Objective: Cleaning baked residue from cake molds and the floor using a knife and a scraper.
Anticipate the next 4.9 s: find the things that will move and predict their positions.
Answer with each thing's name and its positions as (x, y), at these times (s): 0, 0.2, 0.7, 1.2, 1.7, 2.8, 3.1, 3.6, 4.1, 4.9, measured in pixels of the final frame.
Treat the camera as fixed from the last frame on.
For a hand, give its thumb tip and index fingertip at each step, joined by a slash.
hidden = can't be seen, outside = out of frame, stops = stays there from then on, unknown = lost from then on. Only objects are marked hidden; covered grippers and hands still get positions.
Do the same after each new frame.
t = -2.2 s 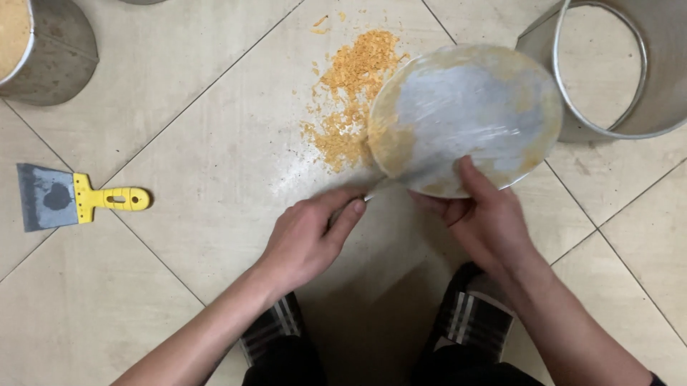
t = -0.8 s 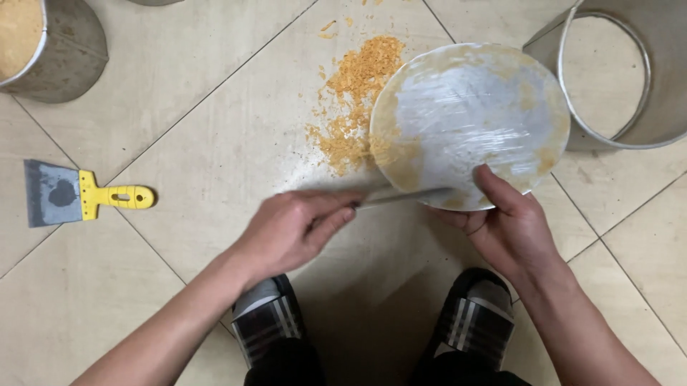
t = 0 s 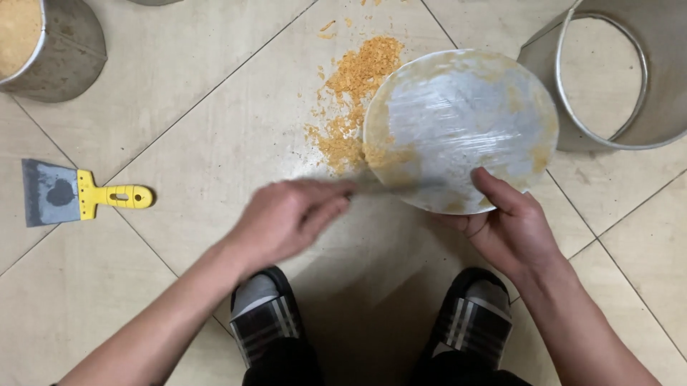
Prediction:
round metal mold base plate: (460, 131) (462, 128) (459, 129) (461, 130) (456, 136) (463, 120) (471, 123) (480, 120) stops
wooden-handled knife: (365, 190) (351, 172) (353, 170) (365, 183) (369, 188) (395, 183) (386, 178) (349, 174) (343, 172) (336, 167)
left hand: (350, 200)/(363, 190) (335, 181)/(346, 170) (335, 178)/(346, 165) (348, 192)/(359, 181) (347, 196)/(358, 183) (385, 203)/(381, 192) (361, 193)/(373, 176) (329, 190)/(337, 171) (327, 183)/(335, 165) (320, 178)/(328, 162)
right hand: (487, 169)/(456, 152) (484, 170)/(456, 150) (484, 172)/(454, 153) (489, 171)/(455, 156) (489, 174)/(459, 155) (471, 167)/(454, 144) (488, 167)/(469, 142) (499, 166)/(476, 141) (494, 168)/(486, 136) (497, 170)/(484, 137)

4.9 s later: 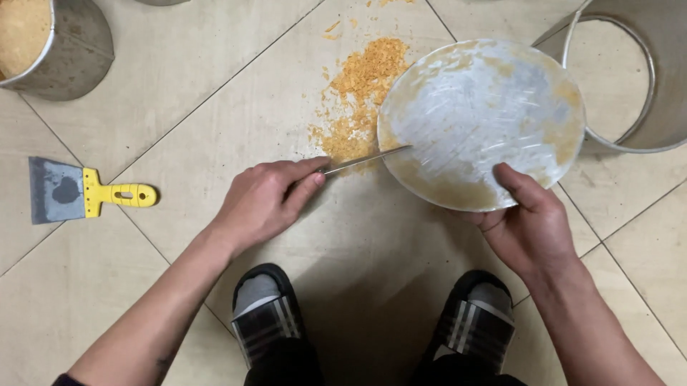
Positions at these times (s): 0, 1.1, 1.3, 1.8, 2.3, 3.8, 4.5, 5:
round metal mold base plate: (481, 124) (476, 133) (471, 136) (469, 140) (466, 141) (451, 147) (433, 139) (434, 129)
wooden-handled knife: (338, 167) (338, 164) (340, 169) (344, 171) (359, 184) (359, 156) (317, 108) (304, 104)
left hand: (322, 178)/(330, 162) (320, 177)/(328, 160) (323, 179)/(339, 168) (325, 181)/(341, 167) (348, 196)/(354, 179) (336, 176)/(344, 153) (331, 159)/(318, 184) (322, 157)/(322, 178)
right hand: (501, 172)/(487, 139) (506, 175)/(480, 155) (505, 176)/(477, 157) (508, 178)/(479, 158) (503, 178)/(478, 156) (472, 201)/(471, 170) (470, 190)/(464, 156) (464, 192)/(452, 159)

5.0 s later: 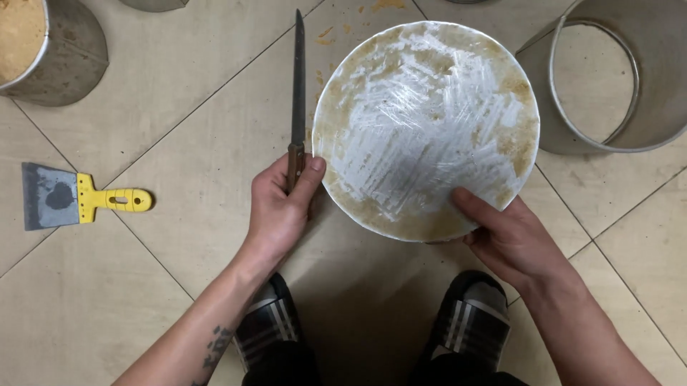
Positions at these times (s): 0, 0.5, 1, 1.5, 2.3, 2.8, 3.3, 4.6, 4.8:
round metal mold base plate: (426, 131) (412, 137) (425, 127) (423, 118) (408, 186) (425, 170) (430, 161) (444, 136) (448, 130)
wooden-handled knife: (298, 107) (286, 94) (320, 118) (323, 108) (354, 89) (351, 95) (334, 108) (359, 154) (341, 136)
left hand: (316, 160)/(317, 181) (307, 146)/(303, 173) (334, 169)/(317, 203) (339, 159)/(328, 192) (337, 150)/(300, 164) (341, 145)/(306, 167) (336, 158)/(330, 180) (375, 196)/(373, 220) (357, 179)/(359, 202)
right hand: (456, 193)/(444, 160) (476, 179)/(458, 182) (480, 170)/(462, 162) (465, 172)/(439, 164) (497, 155)/(476, 165) (484, 146)/(473, 144) (484, 138)/(477, 154) (512, 139)/(492, 152) (518, 147)/(499, 138)

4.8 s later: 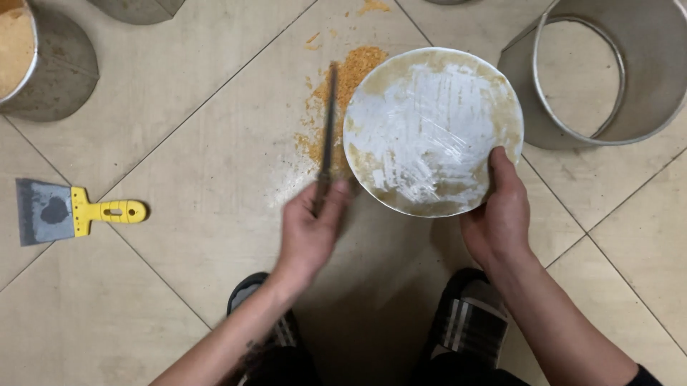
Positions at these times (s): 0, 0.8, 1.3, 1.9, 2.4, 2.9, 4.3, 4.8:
round metal mold base plate: (434, 132) outside (633, 47) (606, 51) (587, 63) (564, 89) stops
wooden-handled knife: (327, 142) (345, 150) (343, 161) (348, 171) (349, 175) (351, 177) (180, 40) outside
left hand: (345, 183)/(348, 206) (336, 185)/(324, 210) (331, 194)/(311, 217) (335, 202)/(314, 222) (339, 205)/(336, 215) (336, 206)/(334, 214) (182, 79)/(189, 61) (148, 30)/outside
right hand: (503, 146)/(484, 137) outside (634, 83)/outside (532, 98)/(574, 44) (514, 109)/(551, 46) (545, 59)/(577, 57) (393, 177)/(386, 182) (407, 160)/(403, 155)

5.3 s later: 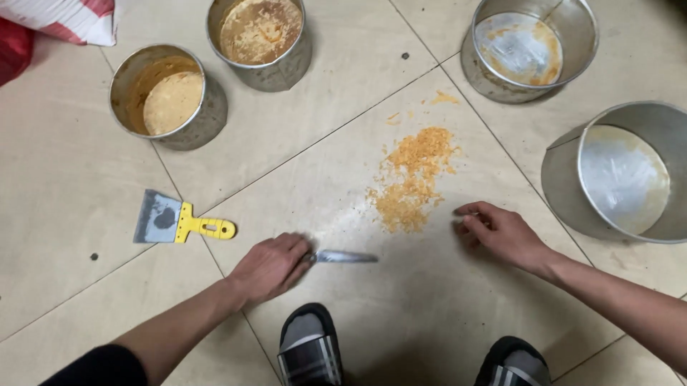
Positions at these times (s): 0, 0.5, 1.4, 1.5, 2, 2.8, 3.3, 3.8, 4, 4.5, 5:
wooden-handled knife: (322, 256) (288, 285) stops
yellow-handled scraper: (185, 222) (177, 221) (349, 309) (347, 314) (327, 303) (377, 321) (420, 183) (433, 310) (452, 208) (489, 294) (522, 245)
large metal cake mold ring: (625, 174) (625, 174) (625, 174) (625, 174) (625, 174) (625, 174) (625, 174) (625, 174) (625, 174) (625, 174) (655, 171)
pile of orange baked crumbs: (413, 178) (413, 178) (413, 178) (413, 178) (413, 178) (413, 178) (429, 148) (421, 151) stops
left hand: (310, 265)/(306, 257) (230, 228)/(240, 213) (334, 342)/(350, 342) (331, 345)/(346, 341) (314, 282)/(322, 279) (368, 308)/(376, 301) (393, 184)/(410, 172) (416, 291)/(425, 284) (424, 195)/(434, 192) (458, 319)/(448, 309) (490, 274)/(481, 269)
right hand: (467, 218)/(459, 213) (465, 226)/(454, 224) (473, 226)/(468, 221) (474, 227)/(468, 222) (473, 229)/(467, 225) (480, 222)/(472, 220) (492, 221)/(484, 216) (519, 211)/(509, 204) (527, 211)/(516, 205) (576, 228)/(565, 222) (592, 223)/(601, 226)

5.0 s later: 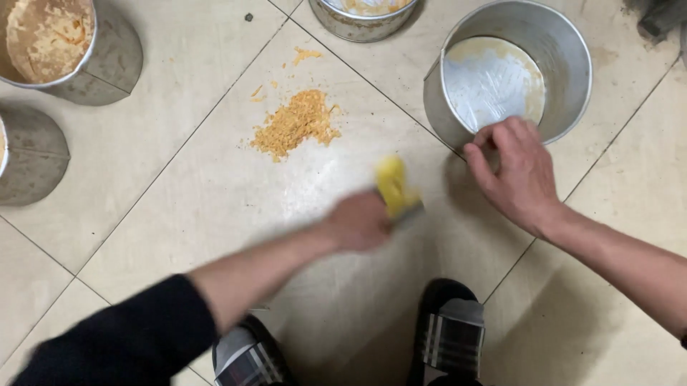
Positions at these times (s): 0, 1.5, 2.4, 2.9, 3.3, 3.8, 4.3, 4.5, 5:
yellow-handled scraper: (398, 195) (331, 72) (237, 214) (194, 201) (110, 210) (62, 263) (58, 279) (67, 283) (67, 283)
large metal cake mold ring: (508, 75) (629, 117) (505, 130) stops
left hand: (394, 227)/(390, 222) (338, 99)/(320, 115) (247, 167)/(271, 156) (207, 154)/(229, 141) (130, 176)/(145, 156) (50, 268)/(64, 226) (48, 286)/(53, 246) (46, 280)/(46, 246) (94, 152)/(77, 113)
right hand: (470, 146)/(479, 146) (487, 131)/(498, 95) (261, 114)/(267, 126) (269, 127)/(273, 137) (300, 118)/(305, 138) (296, 104)/(319, 121) (297, 106)/(322, 123) (301, 111)/(309, 112) (290, 130)/(299, 123)

